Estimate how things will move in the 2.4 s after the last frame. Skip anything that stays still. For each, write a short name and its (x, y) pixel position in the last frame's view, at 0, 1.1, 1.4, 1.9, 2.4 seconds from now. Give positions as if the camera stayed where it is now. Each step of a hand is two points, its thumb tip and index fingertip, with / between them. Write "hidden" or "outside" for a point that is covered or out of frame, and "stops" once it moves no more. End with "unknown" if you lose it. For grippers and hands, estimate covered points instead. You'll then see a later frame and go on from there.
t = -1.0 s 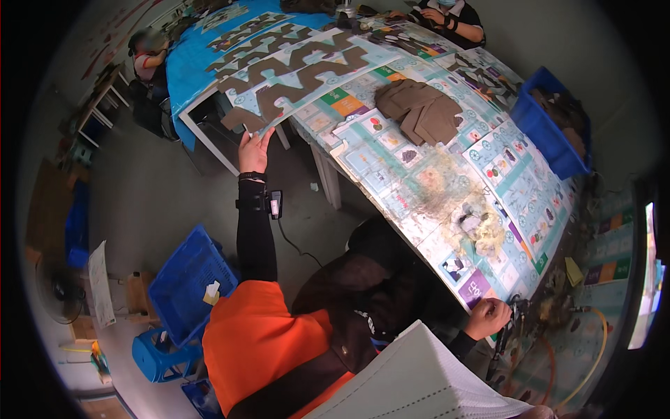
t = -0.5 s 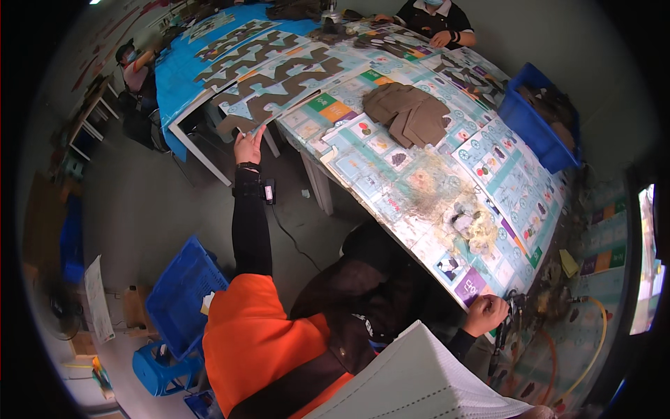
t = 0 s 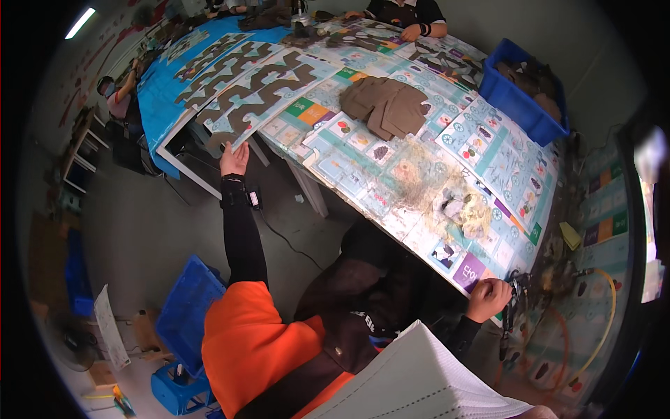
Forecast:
left hand: (230, 142)/(237, 142) (372, 169)/(378, 156) (376, 173)/(381, 159) unknown

